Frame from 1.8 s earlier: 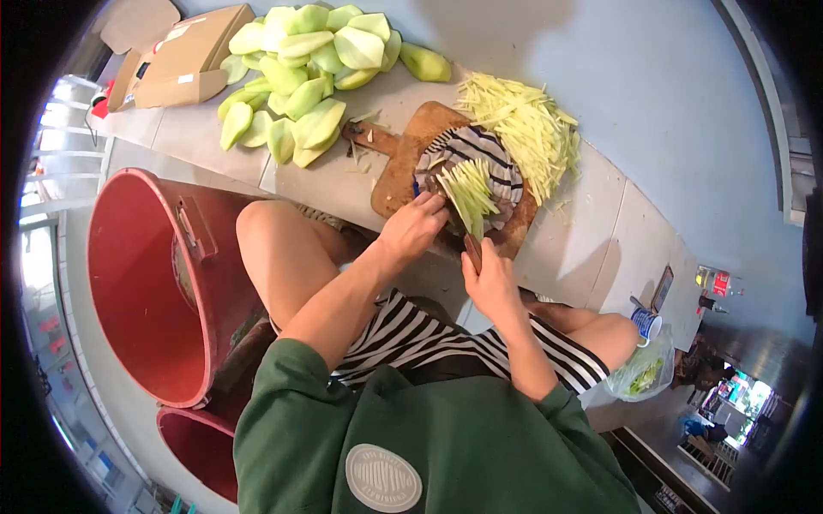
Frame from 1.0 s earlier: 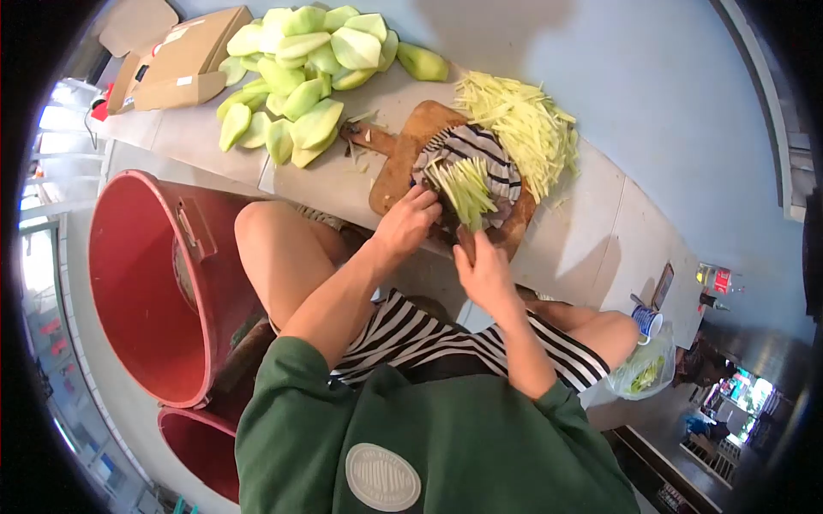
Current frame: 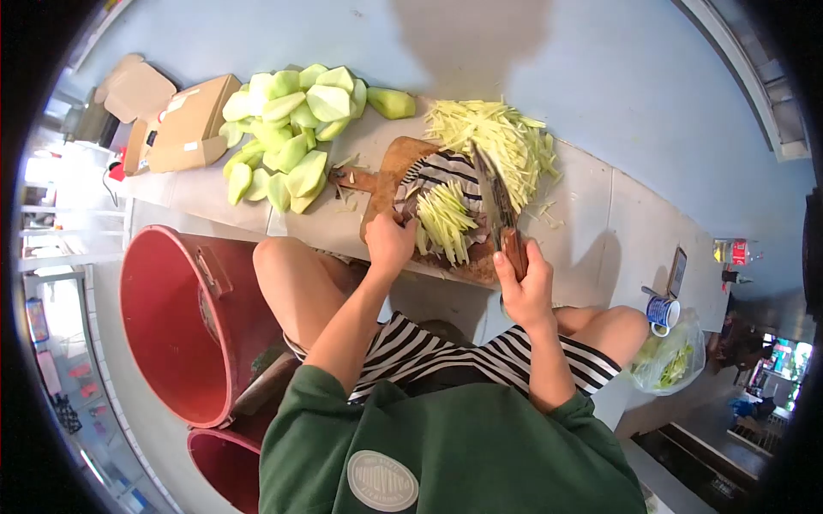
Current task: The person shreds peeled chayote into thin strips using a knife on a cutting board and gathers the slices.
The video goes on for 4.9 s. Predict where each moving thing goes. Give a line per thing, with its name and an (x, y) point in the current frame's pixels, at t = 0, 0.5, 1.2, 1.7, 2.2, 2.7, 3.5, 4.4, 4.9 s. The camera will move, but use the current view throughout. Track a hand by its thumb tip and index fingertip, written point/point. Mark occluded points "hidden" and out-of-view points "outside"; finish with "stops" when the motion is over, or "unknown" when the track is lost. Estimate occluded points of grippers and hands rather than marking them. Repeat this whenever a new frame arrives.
cleaver with wooden handle: (495, 202) (531, 225) (543, 228) (531, 231) (522, 229) (479, 229) (480, 156) (494, 146) (545, 195)
striped cloth: (442, 195) (442, 195) (442, 195) (441, 196) (454, 184) (423, 128) (397, 135) (444, 205) (444, 205)
bunch of chayote strips: (445, 221) (445, 221) (445, 221) (445, 221) (473, 205) hidden hidden hidden hidden
left hand: (411, 222)/(396, 221) (423, 235)/(415, 221) (408, 200)/(404, 193) (413, 224)/(399, 227) (439, 182)/(442, 187) (401, 110)/(408, 107) (355, 119)/(358, 119) (427, 193)/(447, 152) (476, 153)/(531, 143)
right hand: (497, 253)/(507, 254) (530, 271)/(535, 269) (541, 273)/(543, 270) (530, 274)/(535, 277) (524, 270)/(528, 267) (496, 265)/(494, 272) (499, 165)/(511, 176) (511, 191)/(520, 172) (543, 227)/(545, 204)

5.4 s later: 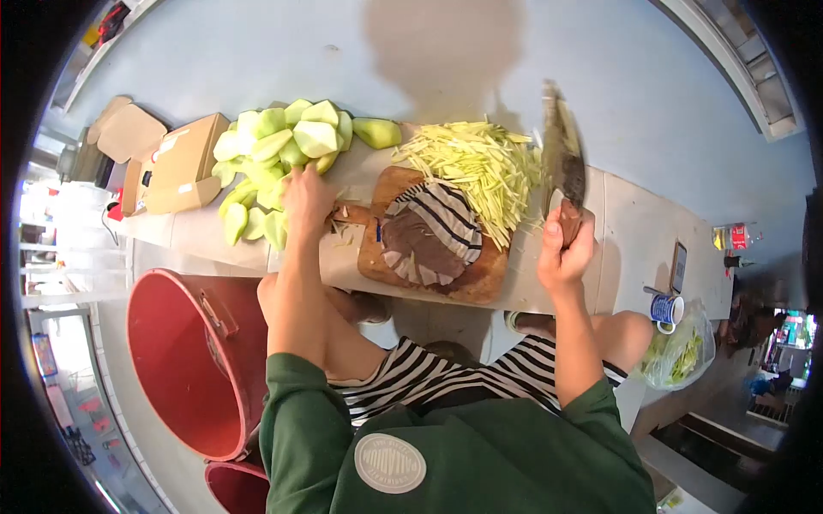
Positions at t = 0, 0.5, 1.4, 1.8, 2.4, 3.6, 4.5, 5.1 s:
cleaver with wooden handle: (563, 161) (485, 185) (449, 258) (447, 259) (448, 257) (449, 259) (445, 258) (435, 248)
peeled chayote piece: (293, 200) (291, 206) (432, 249) (426, 249) (421, 250) (420, 256) (426, 254) (429, 255)
left hand: (321, 184)/(314, 166) (306, 210)/(302, 191) (434, 247)/(421, 229) (435, 264)/(423, 246) (428, 267)/(415, 232) (426, 269)/(413, 235) (431, 267)/(421, 237) (433, 268)/(425, 245)
right hand: (538, 217)/(551, 205) (491, 224)/(503, 226) (459, 293)/(473, 288) (456, 291)/(471, 288) (459, 308)/(477, 303) (466, 306)/(483, 299) (466, 306)/(484, 301) (450, 289)/(466, 285)

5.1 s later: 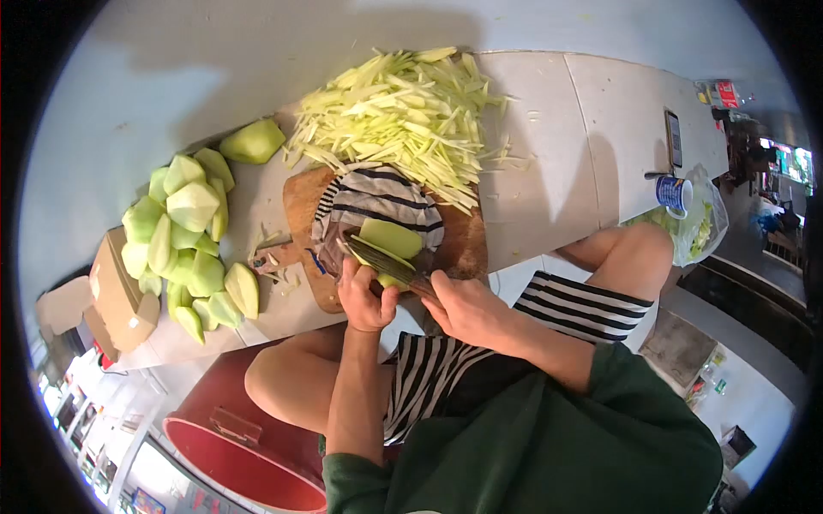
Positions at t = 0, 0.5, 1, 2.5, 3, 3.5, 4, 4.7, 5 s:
cleaver with wooden handle: (387, 263) (405, 293) (392, 266) (405, 266) (412, 264) (482, 257) (502, 240) (494, 244) (493, 244)
peeled chayote piece: (386, 253) (388, 254) (389, 252) (394, 253) (391, 263) (414, 263) (426, 255) (404, 253) (405, 262)
left hand: (396, 286)/(374, 260) (394, 291)/(359, 248) (399, 281)/(374, 261) (403, 272)/(374, 259) (396, 271)/(368, 260) (407, 280)/(395, 261) (448, 257)/(434, 220) (426, 256)/(398, 229) (426, 257)/(406, 239)
right hand: (427, 305)/(443, 293) (457, 346)/(476, 332) (429, 306)/(444, 292) (431, 300)/(447, 285) (442, 302)/(454, 286) (500, 292)/(509, 289) (516, 284)/(520, 281) (508, 287)/(516, 281) (508, 287)/(516, 282)

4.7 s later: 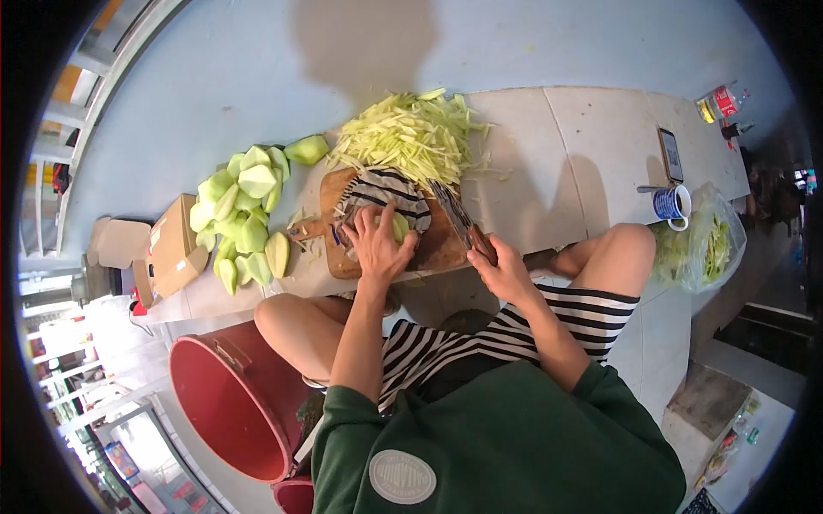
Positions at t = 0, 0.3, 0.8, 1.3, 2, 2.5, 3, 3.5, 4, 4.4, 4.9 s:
cleaver with wooden handle: (458, 218) (458, 219) (456, 220) (453, 218) (448, 218) (405, 225) (388, 220) (382, 215) (380, 220) stops
peeled chayote piece: (395, 227) (394, 233) (397, 237) (393, 235) (383, 232) (376, 230) (378, 231) (377, 225) (376, 227) (377, 222) (374, 220)
left hand: (412, 233)/(391, 209) (411, 233)/(395, 215) (415, 242)/(406, 227) (404, 238)/(395, 227) (400, 246)/(414, 215) (382, 254)/(378, 233) (385, 255)/(382, 231) (387, 257)/(385, 233) (384, 255)/(385, 233) (383, 257)/(385, 233) (386, 250)/(383, 231)
right hand: (469, 254)/(482, 256) (470, 255)/(483, 258) (468, 256)/(481, 257) (467, 253)/(477, 254) (461, 250)/(473, 253) (431, 253)/(444, 248) (407, 244)/(420, 234) (412, 240)/(414, 226) (405, 242)/(412, 230) (408, 247)/(411, 236) (407, 241)/(410, 229)

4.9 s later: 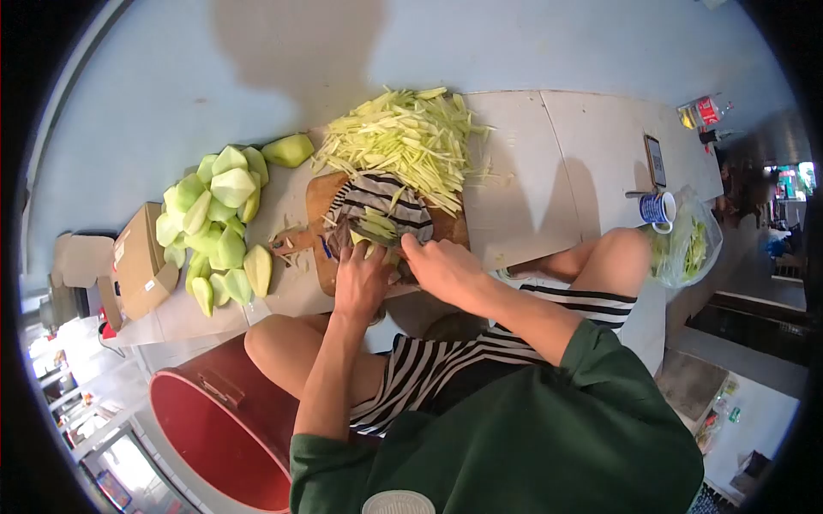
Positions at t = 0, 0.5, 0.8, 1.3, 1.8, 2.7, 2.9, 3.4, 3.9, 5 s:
cleaver with wooden handle: (379, 235) (378, 237) (374, 235) (379, 242) (377, 241) (376, 253) (379, 249) (379, 253) (383, 255) (379, 265)
left hand: (388, 265)/(384, 244) (389, 271)/(383, 248) (388, 274)/(384, 251) (387, 270)/(384, 253) (382, 266)/(381, 252) (382, 268)/(379, 260) (381, 267)/(379, 259) (383, 266)/(379, 259) (380, 273)/(377, 264) (383, 281)/(381, 271)
right hand: (416, 257)/(418, 244) (410, 265)/(412, 247) (407, 262)/(413, 248) (410, 262)/(414, 245) (410, 267)/(417, 254) (416, 274)/(415, 258) (411, 275)/(417, 262) (410, 275)/(416, 261) (415, 275)/(419, 259) (414, 290)/(420, 273)

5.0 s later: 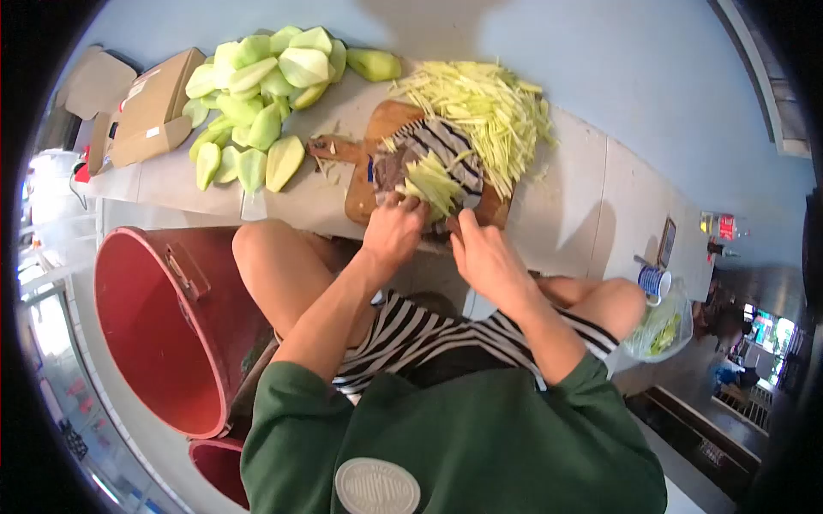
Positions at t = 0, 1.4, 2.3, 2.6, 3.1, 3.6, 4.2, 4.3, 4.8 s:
cleaver with wooden handle: (431, 208) (418, 208) (420, 211) (416, 216) (414, 215) (414, 218) (420, 206) (446, 194) (519, 214)
left hand: (416, 228)/(419, 217) (410, 228)/(417, 215) (409, 234)/(418, 221) (404, 233)/(411, 220) (402, 235)/(408, 223) (399, 227)/(406, 213) (395, 214)/(396, 205) (387, 208)/(380, 202) (412, 177)/(409, 186)
right hand: (455, 247)/(467, 234) (441, 242)/(451, 229) (438, 243)/(452, 233) (438, 251)/(450, 240) (436, 249)/(448, 239) (431, 245)/(444, 238) (440, 244)/(453, 235) (461, 235)/(475, 227) (519, 251)/(526, 250)

